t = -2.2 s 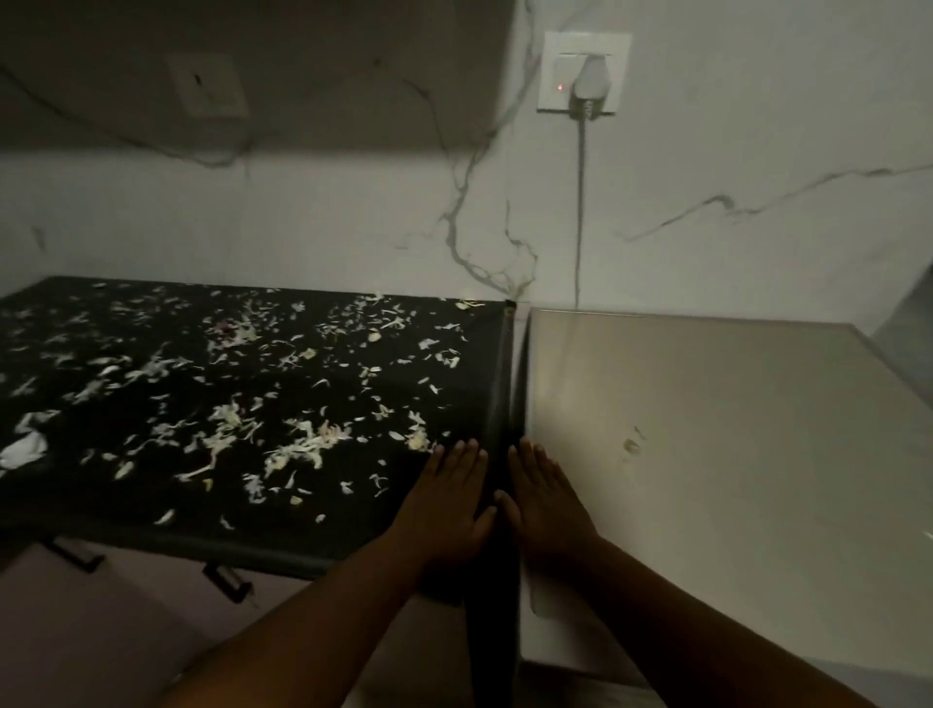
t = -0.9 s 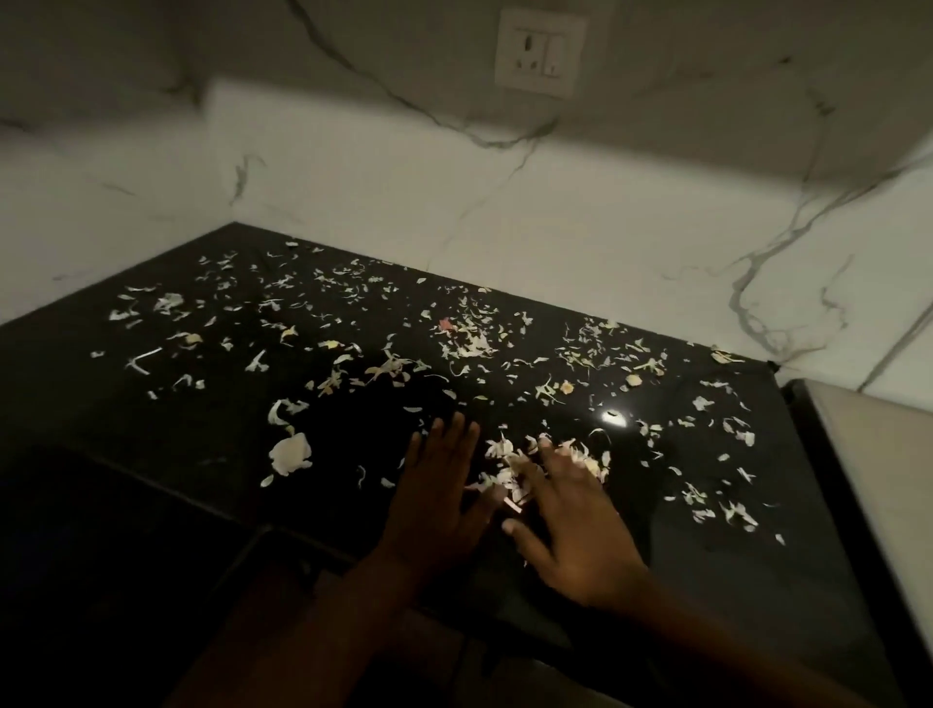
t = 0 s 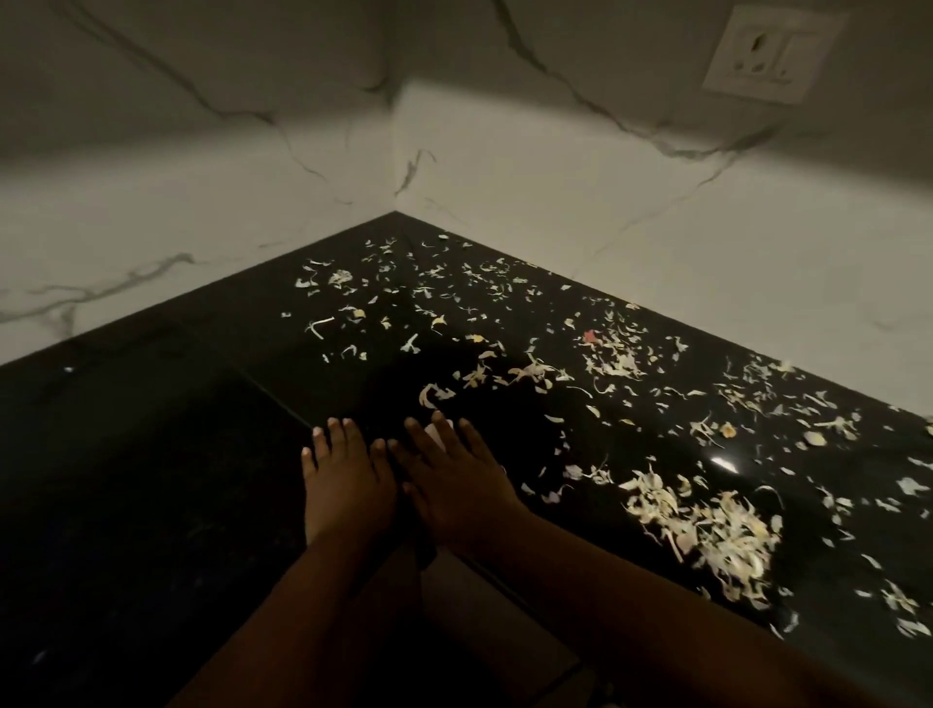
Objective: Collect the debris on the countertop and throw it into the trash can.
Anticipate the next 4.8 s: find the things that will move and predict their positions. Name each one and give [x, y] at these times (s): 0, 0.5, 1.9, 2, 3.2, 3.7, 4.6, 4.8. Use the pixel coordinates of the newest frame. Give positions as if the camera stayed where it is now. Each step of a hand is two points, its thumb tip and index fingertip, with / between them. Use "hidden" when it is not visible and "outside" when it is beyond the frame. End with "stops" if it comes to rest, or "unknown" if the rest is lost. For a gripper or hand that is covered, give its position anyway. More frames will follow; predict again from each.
pale petal-like debris scraps: [627, 438] [648, 437] [570, 387] [565, 377] [519, 346] [604, 389] [526, 317] [492, 284]
left hand: [376, 440]/[347, 416] [409, 440]/[385, 401] [343, 403]/[336, 358] [331, 376]/[316, 341] [356, 309]/[353, 290] [455, 375]/[442, 391] [393, 301]/[384, 263] [343, 300]/[332, 256]
right hand: [405, 485]/[396, 438] [498, 442]/[509, 413] [365, 422]/[406, 379] [336, 407]/[357, 367] [341, 339]/[356, 308] [428, 412]/[457, 372] [459, 292]/[454, 286] [379, 270]/[377, 263]

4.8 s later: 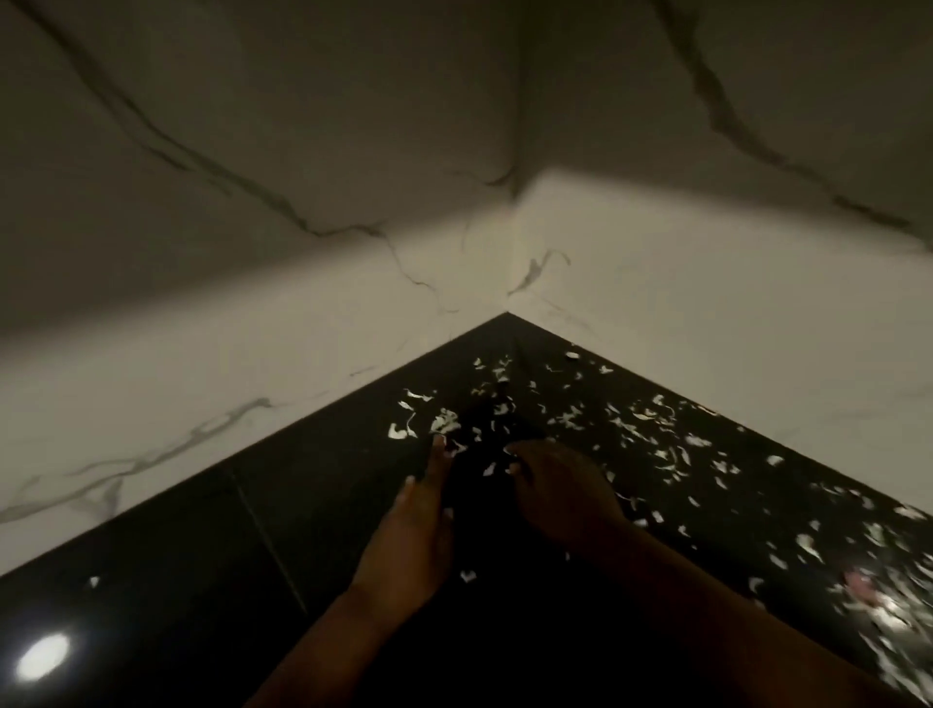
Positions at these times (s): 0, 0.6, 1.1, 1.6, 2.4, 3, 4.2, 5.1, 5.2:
pale petal-like debris scraps: [671, 467] [588, 434] [599, 467] [645, 475] [656, 432] [672, 462] [701, 487] [685, 558] [689, 558]
left hand: [456, 505]/[445, 438] [375, 449]/[339, 411] [386, 451]/[358, 421] [389, 451]/[361, 421] [385, 452]/[360, 418] [434, 445]/[400, 419] [469, 428]/[443, 399] stops
right hand: [510, 454]/[503, 433] [430, 405]/[453, 378] [395, 534]/[429, 473] [495, 475]/[540, 422] [506, 367]/[550, 351] [558, 429]/[625, 421] [576, 428]/[623, 420] [612, 393]/[615, 374] [627, 407]/[625, 389]

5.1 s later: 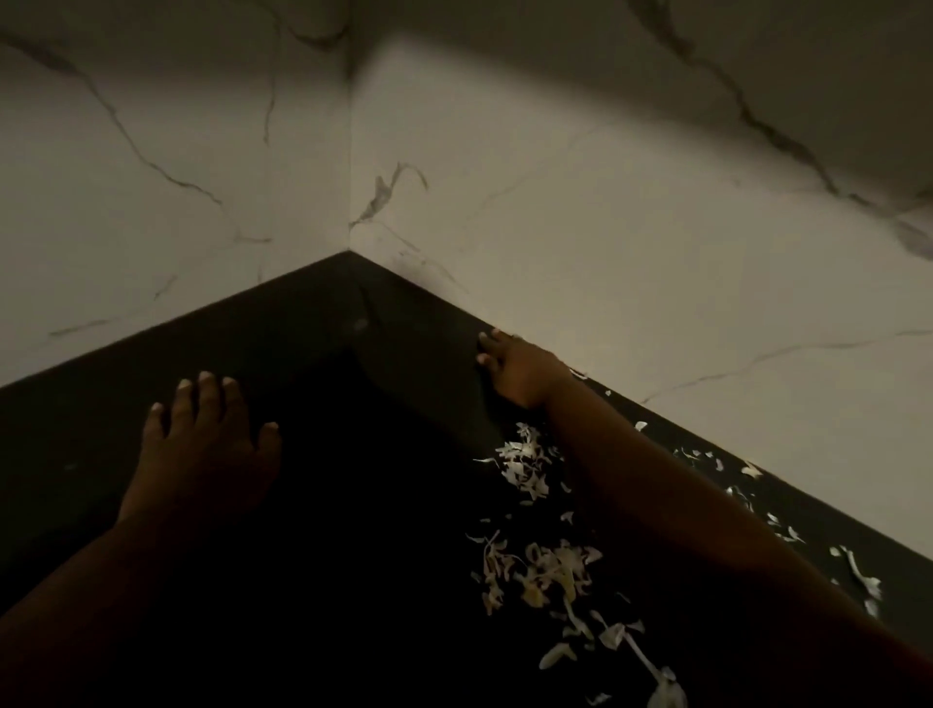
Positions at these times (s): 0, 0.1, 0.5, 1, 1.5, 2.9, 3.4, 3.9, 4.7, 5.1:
pale petal-like debris scraps: [554, 547] [559, 550] [567, 552] [578, 562] [589, 594] outside outside [715, 688] outside outside
left hand: [269, 419]/[233, 371] [269, 420]/[234, 373] [265, 419]/[230, 372] [266, 422]/[232, 375] [272, 418]/[234, 373] outside/[370, 685] outside/[401, 587] outside/[410, 582] [463, 694]/[410, 579] [447, 686]/[416, 580]
right hand: [479, 357]/[483, 334] [497, 375]/[494, 352] [538, 359]/[527, 352] [558, 403]/[542, 376] [543, 514]/[505, 454] [639, 701]/[655, 599] [440, 665]/[446, 558] [607, 531]/[618, 465] [750, 707]/[662, 594] [557, 610]/[506, 538]

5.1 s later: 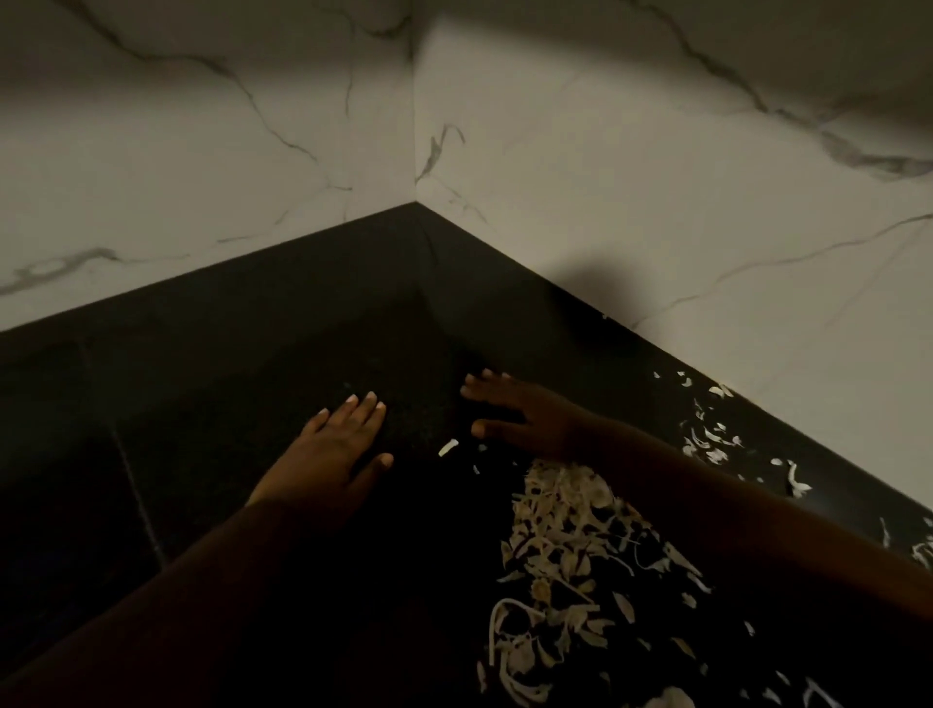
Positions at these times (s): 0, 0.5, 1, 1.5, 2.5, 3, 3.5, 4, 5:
pale petal-like debris scraps: [576, 547] [609, 546] [632, 554] [694, 666] outside outside outside outside outside
left hand: [391, 451]/[389, 396] [381, 445]/[384, 395] [375, 442]/[382, 396] [381, 443]/[382, 399] outside/[462, 629] outside/[467, 607] outside outside outside
right hand: [475, 427]/[460, 388] [424, 479]/[413, 439] [390, 562]/[487, 471] [410, 644]/[482, 527] outside outside outside outside outside

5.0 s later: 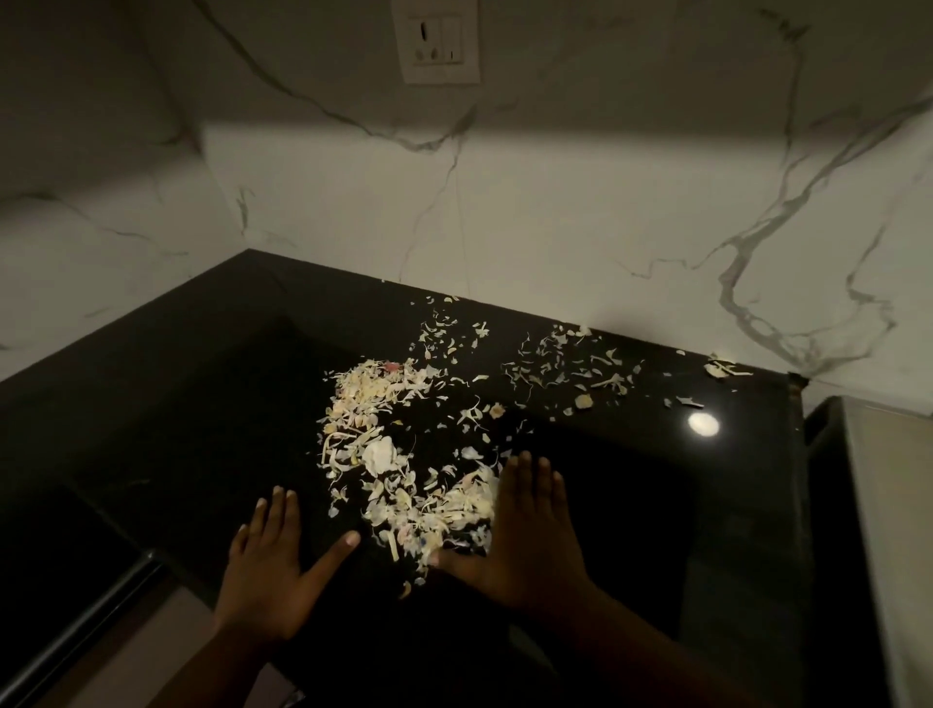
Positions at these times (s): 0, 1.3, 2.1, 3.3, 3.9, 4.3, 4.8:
left hand: [346, 533]/[289, 482] [350, 530]/[296, 481] [345, 526]/[293, 474] [344, 531]/[290, 481] [341, 533]/[284, 480] [351, 543]/[292, 512] [301, 520]/[294, 474]
right hand: [431, 554]/[521, 452] [617, 376]/[631, 338] [551, 362]/[555, 330] [452, 453]/[437, 407] [424, 505]/[479, 412] [431, 349]/[434, 314] [410, 333]/[414, 317]

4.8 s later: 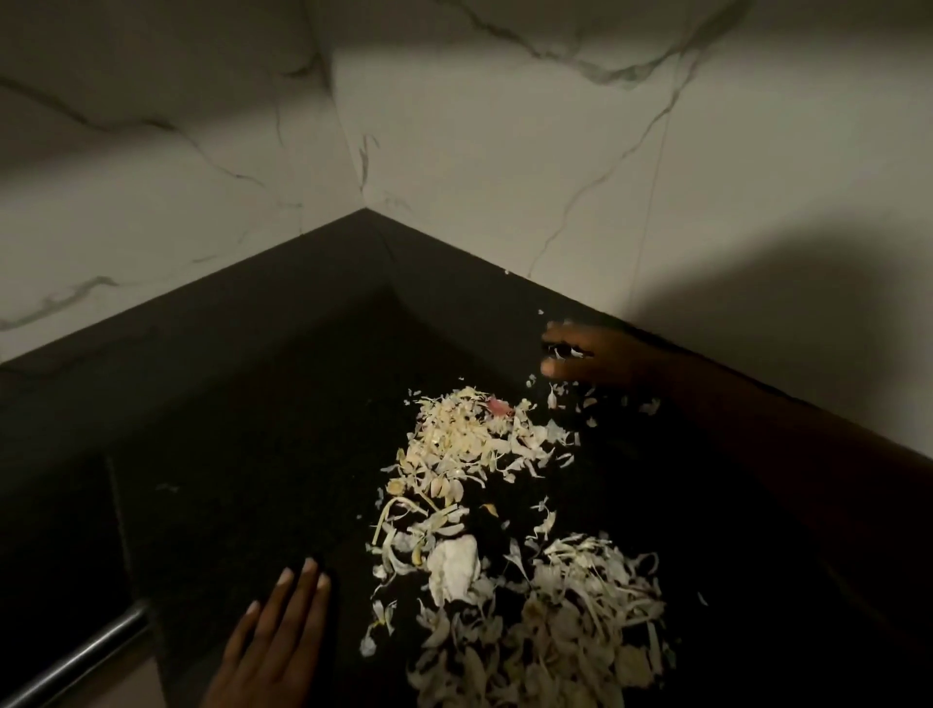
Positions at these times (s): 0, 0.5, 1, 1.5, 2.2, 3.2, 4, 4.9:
pale petal-like debris scraps: [503, 547] [515, 551] [499, 583] [475, 617] [430, 586] [488, 555] [478, 597] [461, 648]
left hand: [324, 632]/[332, 551] [334, 642]/[338, 552] outside/[336, 570] outside/[315, 564] outside/[316, 568] outside/[316, 562] outside/[319, 563] outside/[303, 556]
right hand: [533, 365]/[540, 334] [517, 321]/[530, 298] [495, 504]/[474, 444] outside/[557, 516] [362, 702]/[582, 567] [421, 397]/[428, 382] [412, 484]/[390, 465] [324, 579]/[319, 540]

